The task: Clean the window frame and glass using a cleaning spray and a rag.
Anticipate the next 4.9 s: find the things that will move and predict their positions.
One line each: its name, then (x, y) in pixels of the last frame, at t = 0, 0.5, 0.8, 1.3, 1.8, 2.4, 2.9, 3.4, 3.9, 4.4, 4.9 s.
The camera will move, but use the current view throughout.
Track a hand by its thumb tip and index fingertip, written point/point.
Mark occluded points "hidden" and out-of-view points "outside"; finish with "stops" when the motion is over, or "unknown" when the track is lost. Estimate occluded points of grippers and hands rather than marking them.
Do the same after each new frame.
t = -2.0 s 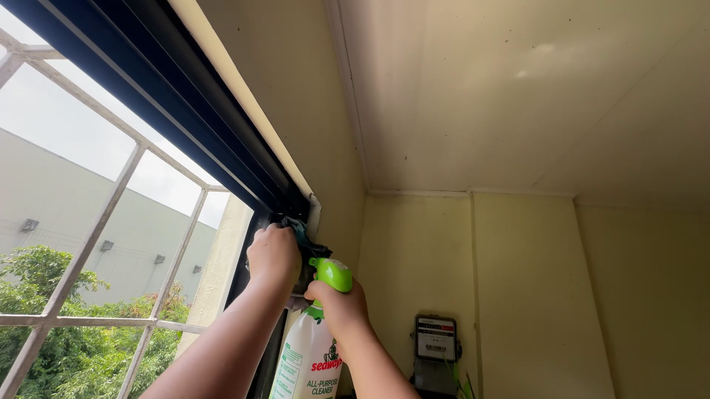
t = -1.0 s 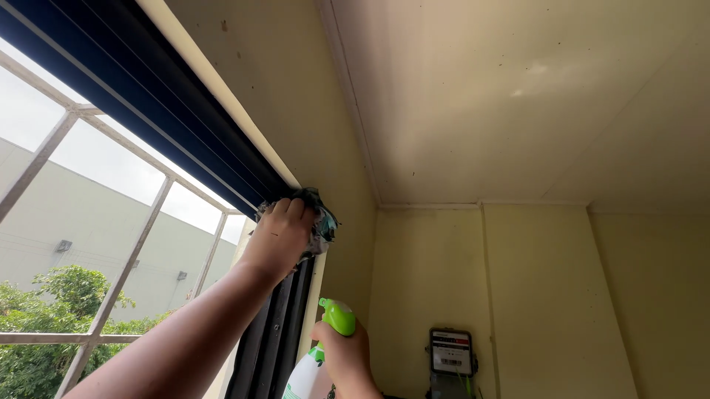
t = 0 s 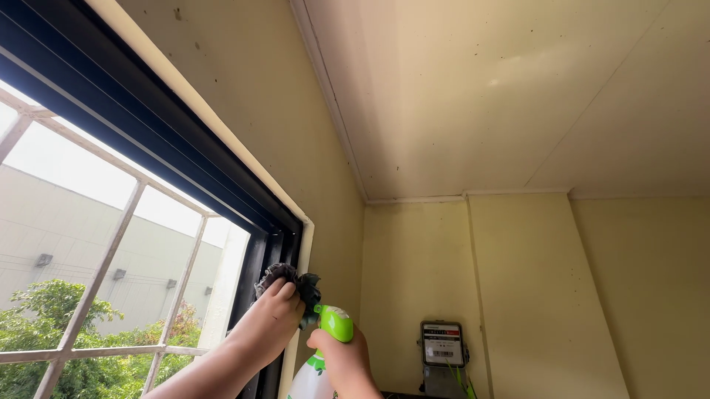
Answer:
gray and teal rag: (297, 288) (301, 251) (251, 379) (163, 387) (154, 360) outside outside outside outside outside outside
white spray bottle with green trigger: (314, 377) (310, 375) (307, 395) (267, 387) (250, 366) outside outside outside outside outside outside
left hand: (282, 324)/(285, 312) (288, 281)/(296, 253) outside (159, 383)/(149, 374) (113, 341)/(124, 347) (155, 384)/(173, 388) outside outside outside outside outside
right hand: (314, 337)/(318, 332) (309, 326)/(313, 315) (301, 344)/(305, 334) (264, 325)/(276, 327) (256, 298)/(263, 291) outside/(250, 398) outside outside outside outside outside

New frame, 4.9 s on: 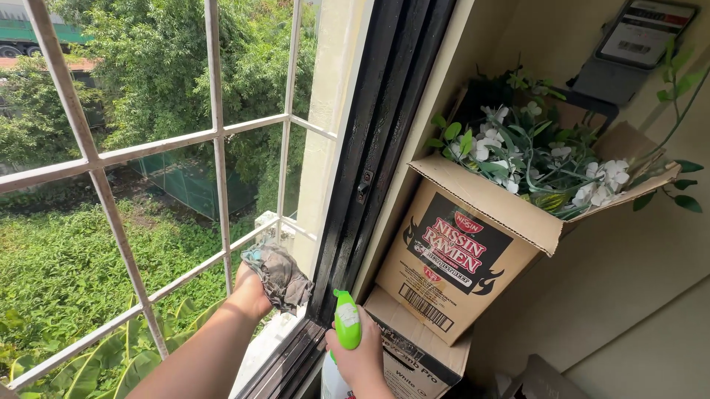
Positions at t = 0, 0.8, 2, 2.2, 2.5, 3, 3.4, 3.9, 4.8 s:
gray and teal rag: (278, 277) (284, 290) (266, 44) (275, 5) outside outside outside (343, 80) outside
white spray bottle with green trigger: (336, 366) (333, 387) (378, 160) (386, 133) (372, 105) (376, 78) (384, 65) (394, 85) (395, 56)
left hand: (266, 248)/(279, 249) (274, 260)/(280, 265) outside/(253, 7) outside outside outside outside (351, 95)/(332, 89) outside
right hand: (330, 333)/(338, 322) (321, 352)/(338, 337) (394, 40)/(402, 32) outside outside outside outside (415, 16)/outside (389, 41)/(394, 2)

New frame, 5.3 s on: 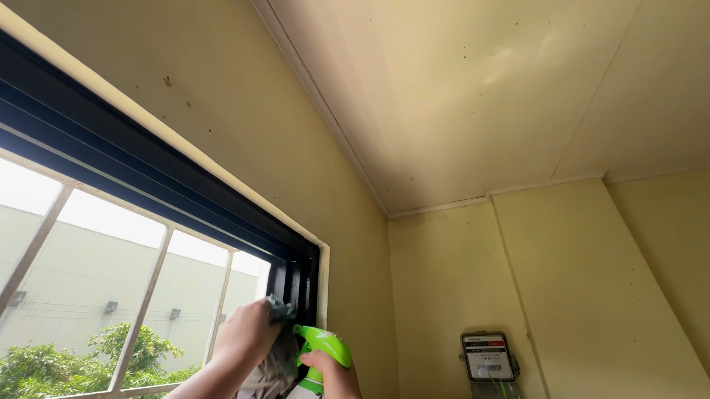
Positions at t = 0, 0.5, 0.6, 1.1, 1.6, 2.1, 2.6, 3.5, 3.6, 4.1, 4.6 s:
gray and teal rag: (275, 346) (272, 256) (281, 259) (323, 310) (292, 285) (302, 311) (300, 323) (302, 300) (305, 292) (307, 320) outside
white spray bottle with green trigger: (311, 382) (315, 398) outside outside outside outside outside outside outside outside outside
left hand: (277, 323)/(265, 320) (316, 264)/(319, 260) (322, 266)/(324, 261) (301, 327)/(312, 323) (281, 263)/(269, 256) (293, 320)/(293, 318) (298, 329)/(291, 323) (308, 280)/(296, 268) (305, 277)/(295, 263) (309, 319)/(289, 314) outside
right hand: (309, 355)/(307, 339) (318, 361)/(322, 334) (318, 361)/(322, 332) (307, 386)/(313, 351) (292, 393)/(308, 373) outside/(317, 383) unknown

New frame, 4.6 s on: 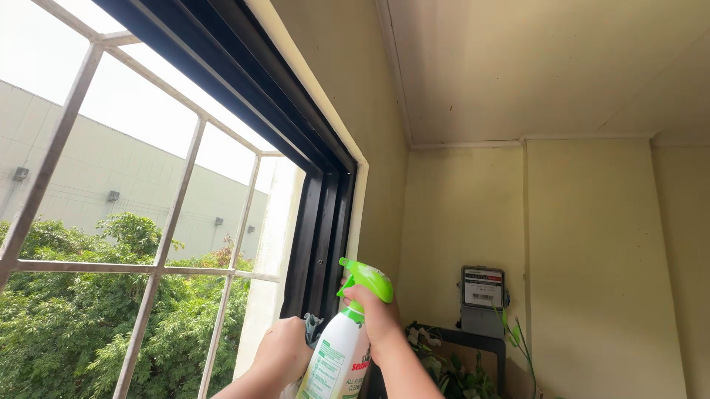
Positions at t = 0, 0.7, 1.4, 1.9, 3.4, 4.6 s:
gray and teal rag: (312, 330) (326, 269) (335, 251) (308, 317) (333, 194) (324, 236)
white spray bottle with green trigger: (338, 349) (335, 347) (343, 348) (345, 346) (342, 345) (377, 277)
left hand: (321, 347)/(304, 342) (315, 283)/(321, 268) (322, 263)/(325, 253) (311, 343)/(314, 318) (332, 215)/(328, 191) (323, 258)/(322, 247)
right hand: (350, 292)/(343, 287) (350, 287)/(349, 284) (351, 293)/(350, 294) (353, 295)/(350, 295) (345, 302)/(344, 296) (389, 218)/(389, 223)

